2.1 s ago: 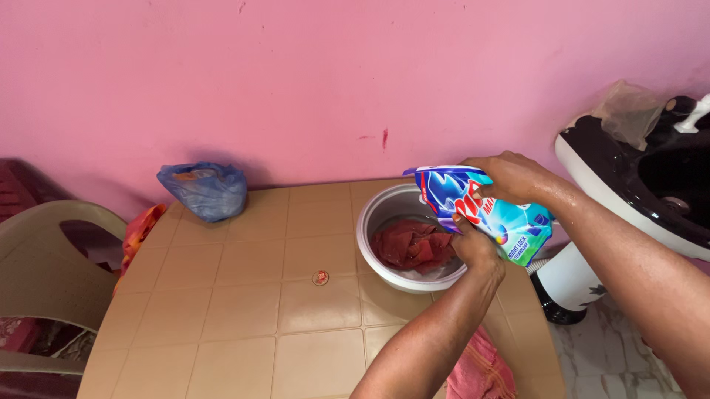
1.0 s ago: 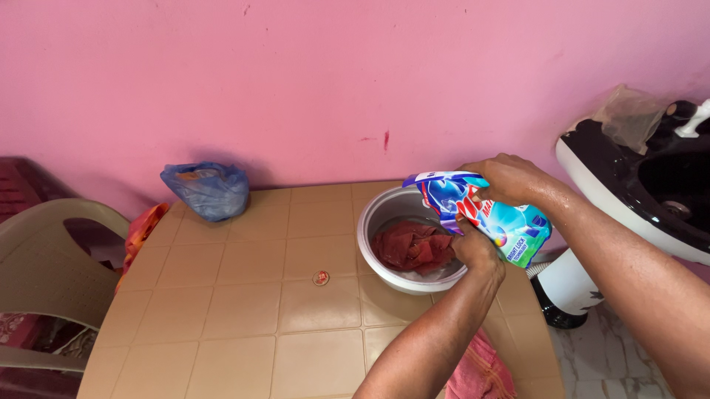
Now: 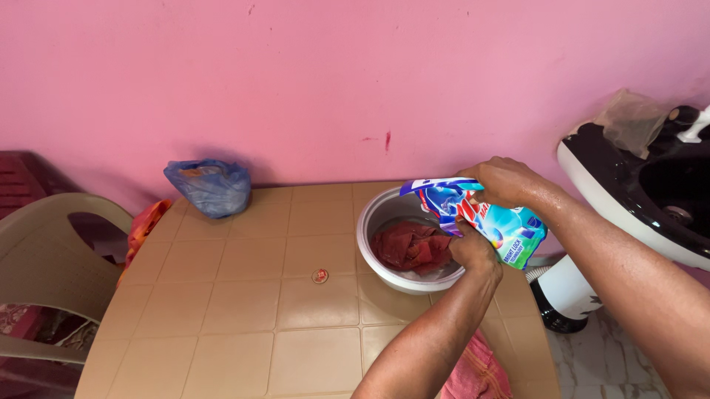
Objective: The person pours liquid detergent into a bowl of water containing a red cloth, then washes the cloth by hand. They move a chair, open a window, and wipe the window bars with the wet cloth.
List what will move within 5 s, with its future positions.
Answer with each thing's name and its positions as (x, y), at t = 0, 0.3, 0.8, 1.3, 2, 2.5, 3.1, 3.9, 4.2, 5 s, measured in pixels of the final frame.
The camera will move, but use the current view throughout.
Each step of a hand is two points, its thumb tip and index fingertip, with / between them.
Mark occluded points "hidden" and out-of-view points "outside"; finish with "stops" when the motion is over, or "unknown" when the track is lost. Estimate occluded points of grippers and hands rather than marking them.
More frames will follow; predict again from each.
blue Rin detergent pouch: (481, 217) (480, 218) (487, 215) (487, 219) (479, 210) (485, 203) (464, 191) (317, 212) (304, 245) (281, 250)
left hand: (458, 216)/(477, 225) (458, 217)/(474, 224) (454, 224)/(451, 245) (414, 208)/(397, 194) (407, 205)/(402, 205) (448, 189)/(443, 189) (427, 184)/(420, 184) (282, 211)/(275, 209) (272, 246)/(265, 242) (258, 224)/(258, 218)
right hand: (475, 204)/(456, 180) (475, 203)/(456, 180) (481, 197)/(461, 175) (478, 198)/(460, 179) (497, 197)/(499, 177) (517, 196)/(514, 189) (484, 187)/(483, 189) (338, 206)/(343, 200) (328, 231)/(336, 225) (290, 221)/(286, 215)

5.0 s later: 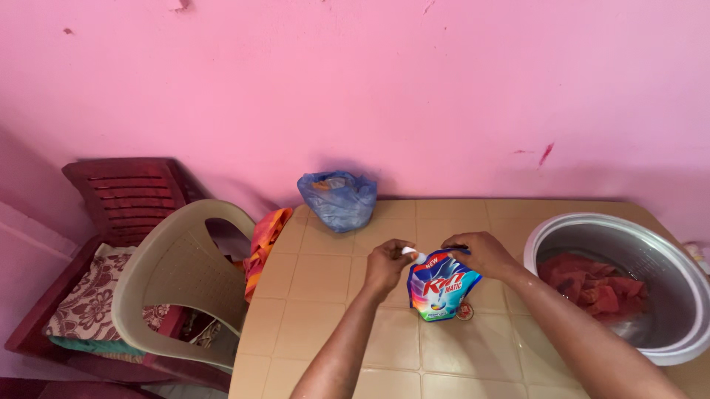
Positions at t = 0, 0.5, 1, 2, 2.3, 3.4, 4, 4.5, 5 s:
blue Rin detergent pouch: (440, 287) (440, 287) (439, 288) (442, 292) (439, 293) (444, 299) (566, 361) outside hidden
small white screw cap: (408, 252) (414, 255) (414, 256) (418, 260) (420, 262) (422, 269) (524, 277) outside hidden
left hand: (413, 255)/(411, 247) (419, 262)/(414, 245) (415, 258)/(417, 233) (421, 266)/(418, 248) (422, 257)/(416, 255) (425, 273)/(422, 264) (523, 276)/(522, 263) outside outside
right hand: (452, 255)/(444, 246) (451, 254)/(445, 248) (453, 255)/(445, 249) (454, 261)/(448, 255) (454, 262)/(448, 257) (465, 279)/(459, 274) (593, 316)/(589, 306) outside unknown

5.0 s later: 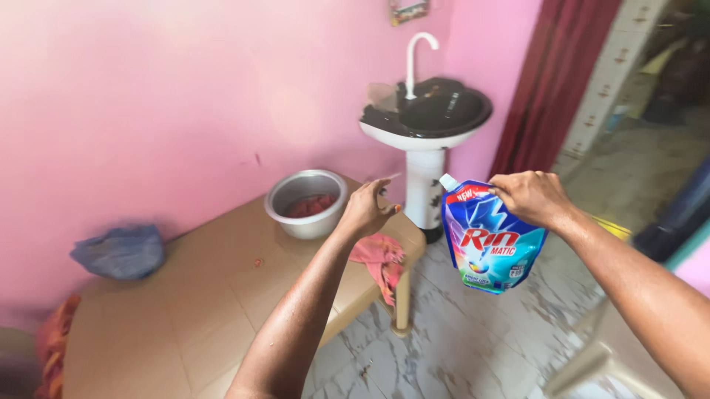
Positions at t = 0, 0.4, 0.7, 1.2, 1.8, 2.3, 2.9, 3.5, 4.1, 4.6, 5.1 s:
blue Rin detergent pouch: (491, 238) (599, 323) outside hidden hidden hidden hidden hidden hidden hidden hidden
small white screw cap: (447, 181) (550, 231) (688, 295) outside hidden hidden hidden hidden hidden hidden hidden
left hand: (397, 206)/(386, 177) (472, 263)/(463, 229) (579, 300)/(572, 259) outside unknown
right hand: (493, 190)/(491, 185) (614, 261)/(621, 259) outside unknown

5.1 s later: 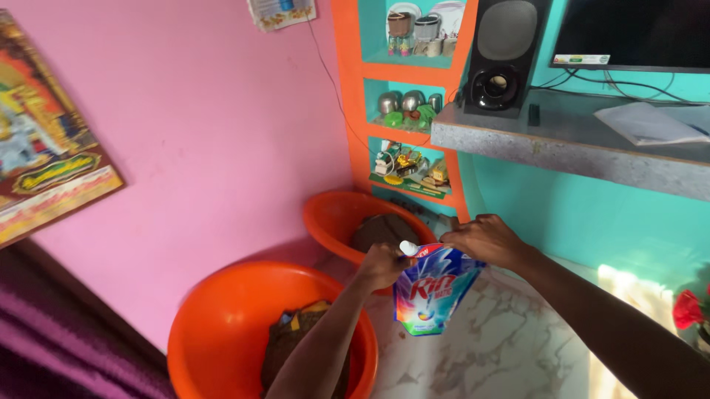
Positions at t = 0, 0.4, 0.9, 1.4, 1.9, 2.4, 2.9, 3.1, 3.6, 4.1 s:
blue Rin detergent pouch: (434, 288) (421, 212) (411, 188) (398, 190) (404, 176) (419, 163) (423, 161) (423, 163) (419, 171) (418, 168)
small white screw cap: (407, 247) (408, 189) (399, 179) (389, 190) (400, 178) (415, 169) (416, 174) (414, 178) (420, 167) (427, 157)
left hand: (413, 260)/(405, 261) (409, 194)/(408, 192) (403, 179)/(400, 182) (391, 190)/(387, 195) (391, 195)/(379, 191) (395, 195)/(383, 193) (397, 196)/(387, 193) (398, 196)/(388, 193) (405, 195)/(395, 190) (400, 199)/(392, 196)
right hand: (452, 245)/(452, 242) (438, 180)/(444, 181) (418, 175)/(413, 168) (398, 182)/(399, 182) (406, 169)/(406, 168) (422, 160)/(420, 155) (422, 173)/(424, 161) (417, 182)/(425, 167) (413, 187)/(420, 181) (417, 188)/(421, 175)

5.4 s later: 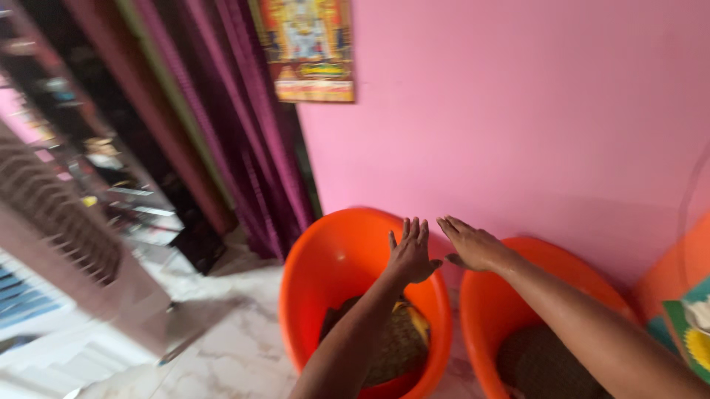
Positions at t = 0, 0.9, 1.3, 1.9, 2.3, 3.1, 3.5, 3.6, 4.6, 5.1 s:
left hand: (440, 264)/(422, 219) outside outside outside outside outside outside outside outside outside
right hand: (448, 260)/(443, 217) (32, 357)/outside outside outside outside outside outside outside outside outside

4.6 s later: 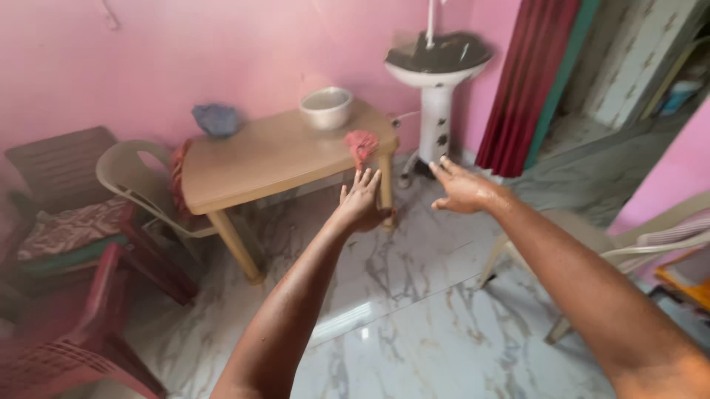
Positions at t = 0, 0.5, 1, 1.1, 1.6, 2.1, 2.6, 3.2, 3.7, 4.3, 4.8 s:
round metal bowl: (326, 107) (326, 107) (326, 107) (326, 107) (326, 107) (326, 107) (326, 107) (329, 105) (341, 109) (349, 112) (346, 102)
pink towel with yellow stripes: (361, 145) (361, 145) (361, 145) (361, 145) (361, 145) (360, 142) (371, 126) (374, 119) stops
left hand: (394, 214)/(377, 171) (314, 169)/(302, 139) (306, 134)/(296, 115) (307, 134)/(297, 116) (320, 128)/(314, 114) (336, 150)/(332, 142) (331, 156)/(324, 142) (331, 155)/(324, 141) (331, 155)/(324, 141) (331, 163)/(323, 150) (306, 145)/(302, 143)
right hand: (436, 209)/(435, 165) (352, 159)/(352, 128) (344, 123)/(346, 102) (346, 122)/(346, 103) (356, 124)/(356, 108) (362, 152)/(359, 142) (374, 137)/(370, 128) (351, 109)/(356, 96) (363, 112)/(367, 99) (373, 113)/(377, 99) (334, 104)/(332, 98)

